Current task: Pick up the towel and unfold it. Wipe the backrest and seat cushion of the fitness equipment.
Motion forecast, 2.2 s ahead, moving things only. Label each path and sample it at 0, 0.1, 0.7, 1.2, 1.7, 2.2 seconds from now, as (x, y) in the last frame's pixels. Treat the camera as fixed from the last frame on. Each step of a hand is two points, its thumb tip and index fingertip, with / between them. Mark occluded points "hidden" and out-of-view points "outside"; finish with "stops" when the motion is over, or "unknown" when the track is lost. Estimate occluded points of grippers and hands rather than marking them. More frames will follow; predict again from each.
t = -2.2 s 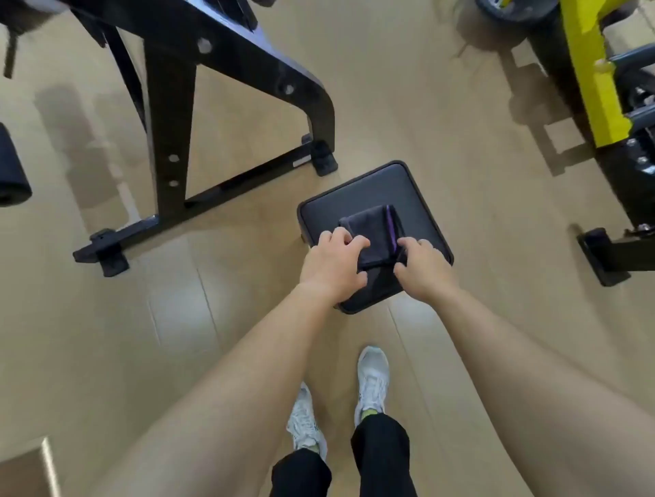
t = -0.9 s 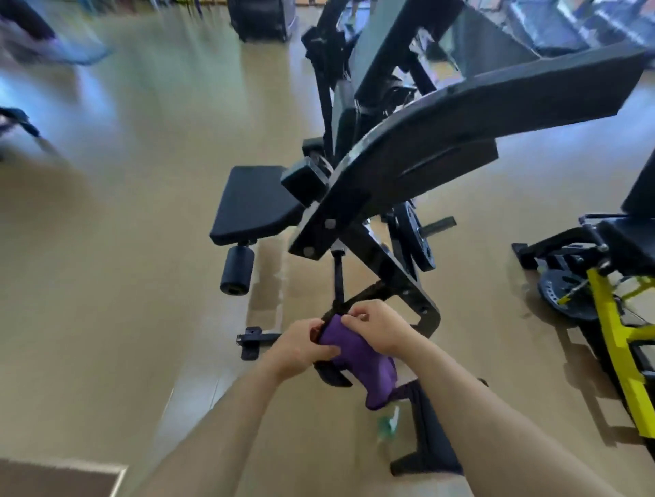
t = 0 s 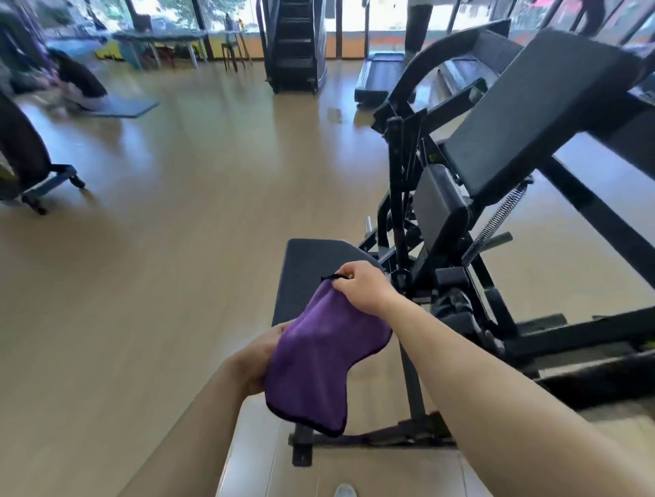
purple and black towel: (319, 359) (321, 313) (381, 201) (468, 143) (537, 119) (557, 99)
left hand: (319, 342)/(323, 340) (321, 292)/(322, 292) (387, 181)/(393, 194) (468, 160)/(468, 163) (535, 117)/(542, 102) (556, 108)/(562, 102)
right hand: (336, 280)/(330, 288) (339, 256)/(335, 265) (455, 161)/(455, 157) (581, 82)/(616, 56) (616, 37)/(609, 49) (624, 35)/(612, 42)

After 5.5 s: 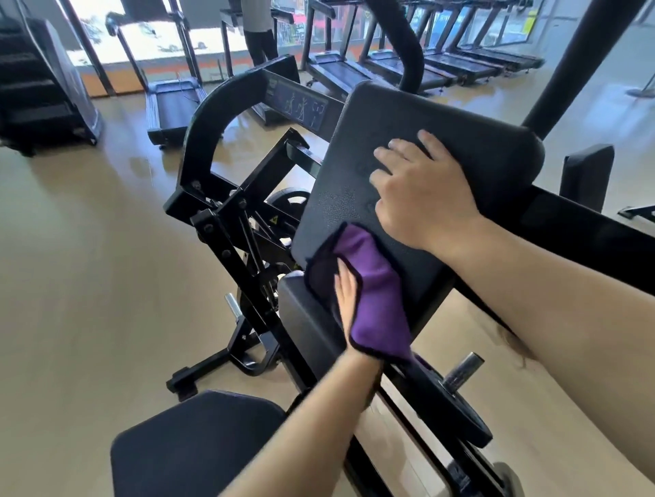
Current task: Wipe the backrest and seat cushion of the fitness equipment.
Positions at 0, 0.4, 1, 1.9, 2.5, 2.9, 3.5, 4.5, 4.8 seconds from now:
purple and black towel: hidden hidden (443, 213) (467, 182) (436, 231) (386, 317) (372, 346) (371, 343) (312, 288)
right hand: (386, 195)/(391, 183) (517, 132)/(499, 112) (535, 127)/(502, 109) (473, 208)/(522, 168) (418, 273)/(477, 242) (367, 350)/(418, 323) (354, 358)/(362, 352) (413, 372)/(406, 357) (407, 364)/(398, 357)

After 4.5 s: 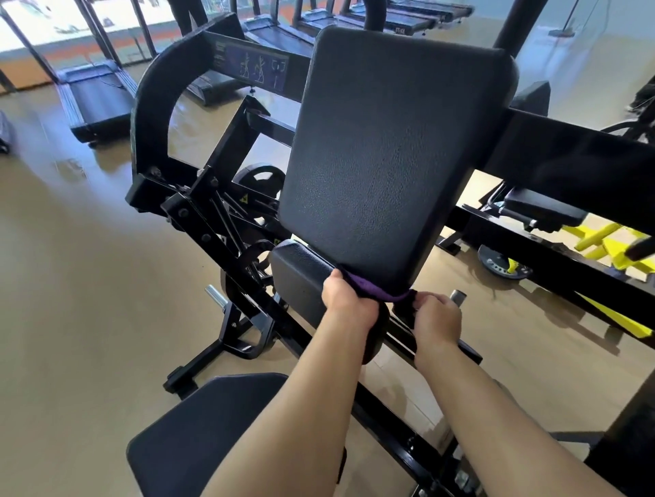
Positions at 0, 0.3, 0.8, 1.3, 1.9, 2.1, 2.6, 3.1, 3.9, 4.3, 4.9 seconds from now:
purple and black towel: (377, 290) (308, 251) (369, 293) (374, 156) (353, 27) (354, 33) (287, 163) (293, 129) (335, 30) (430, 63) (472, 138)
left hand: (345, 263)/(358, 257) (277, 226)/(295, 210) (336, 251)/(355, 245) (441, 180)/(419, 134) (358, 28)/(379, 27) (345, 27)/(363, 29) (289, 170)/(303, 173) (294, 133)/(312, 144) (391, 27)/(395, 15) (495, 104)/(497, 97) (431, 239)/(448, 192)
right hand: (420, 306)/(411, 295) (413, 302)/(403, 296) (429, 275)/(418, 269) (457, 238)/(444, 230) (377, 20)/outside (365, 27)/(355, 23) (339, 26)/(317, 19) (341, 29)/(317, 26) outside (480, 19)/(457, 7) (442, 182)/(482, 156)

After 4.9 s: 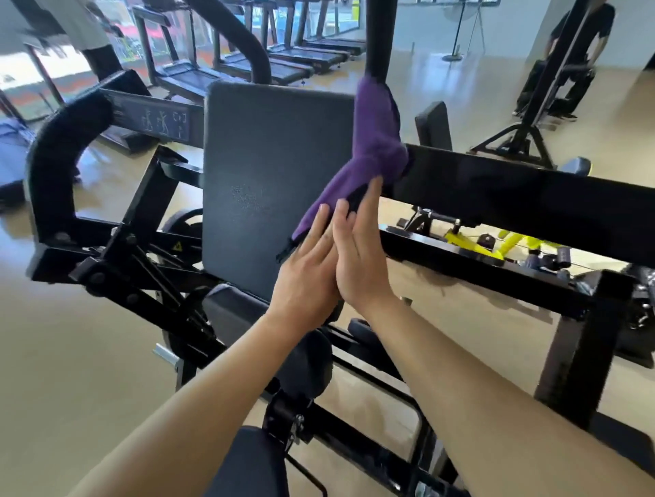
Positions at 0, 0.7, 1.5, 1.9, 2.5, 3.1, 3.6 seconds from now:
purple and black towel: (358, 169) (321, 320) (278, 329) (221, 294) (229, 307) (225, 295) (210, 309)
left hand: (346, 263)/(350, 218) (320, 354)/(327, 317) (268, 350)/(268, 318) (209, 309)/(214, 281) (232, 326)/(223, 296) (229, 303)/(214, 277) (203, 304)/(219, 304)
right hand: (340, 212)/(372, 183) (305, 337)/(327, 308) (284, 346)/(293, 315) (229, 311)/(231, 284) (250, 323)/(243, 295) (245, 330)/(248, 289) (224, 324)/(226, 308)

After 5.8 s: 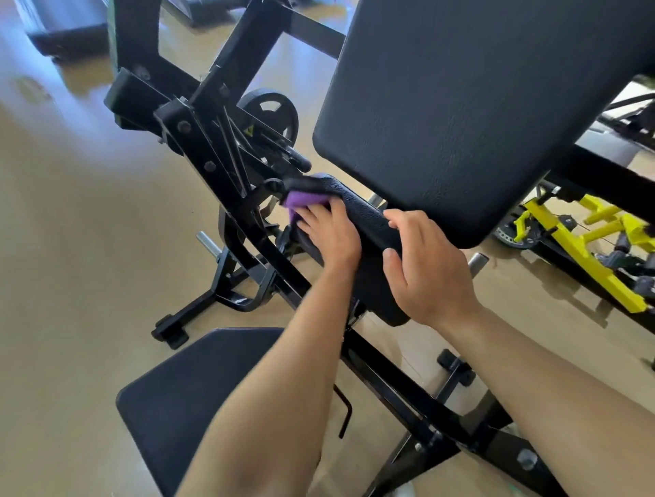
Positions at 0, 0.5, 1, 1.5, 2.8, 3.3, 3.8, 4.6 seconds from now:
purple and black towel: (307, 200) (390, 231) (406, 256) (411, 282) (375, 311) (303, 250) (397, 328) (292, 209)
left hand: (329, 215)/(322, 203) (432, 278)/(431, 250) (419, 315)/(425, 284) (389, 313)/(393, 309) (360, 302)/(367, 299) (300, 243)/(305, 239) (375, 315)/(391, 311) (295, 214)/(302, 213)
right hand: (391, 247)/(388, 213) (431, 267)/(428, 239) (416, 281)/(442, 248) (433, 288)/(449, 264) (395, 344)/(392, 332) (383, 342)/(377, 333) (411, 348)/(400, 339) (319, 295)/(308, 293)

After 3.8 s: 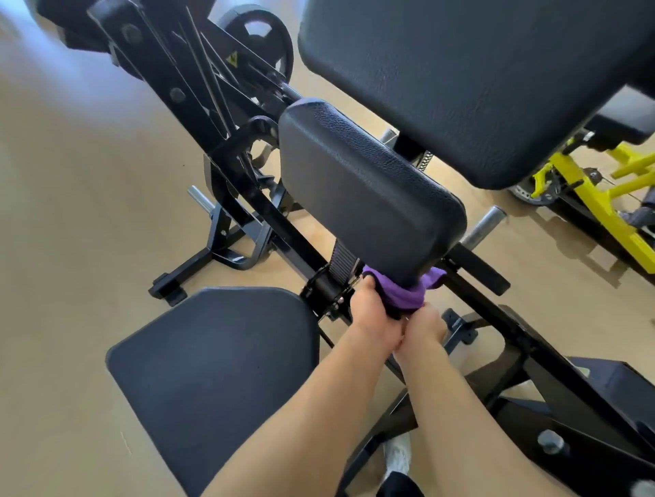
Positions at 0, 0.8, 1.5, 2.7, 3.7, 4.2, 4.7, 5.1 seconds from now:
purple and black towel: (401, 290) (278, 148) (285, 158) (388, 200) (349, 269) (360, 267) (370, 266) (402, 178)
left hand: (377, 275)/(395, 271) (282, 155)/(291, 153) (289, 161)/(282, 140) (415, 255)/(437, 232) (325, 275)/(345, 243) unknown
right hand: (416, 311)/(405, 302) (313, 252)/(300, 250) (323, 232)/(307, 228) (462, 257)/(471, 240) (362, 306)/(349, 307) (333, 268)/(320, 269) (369, 312)/(356, 319) (401, 301)/(387, 300)

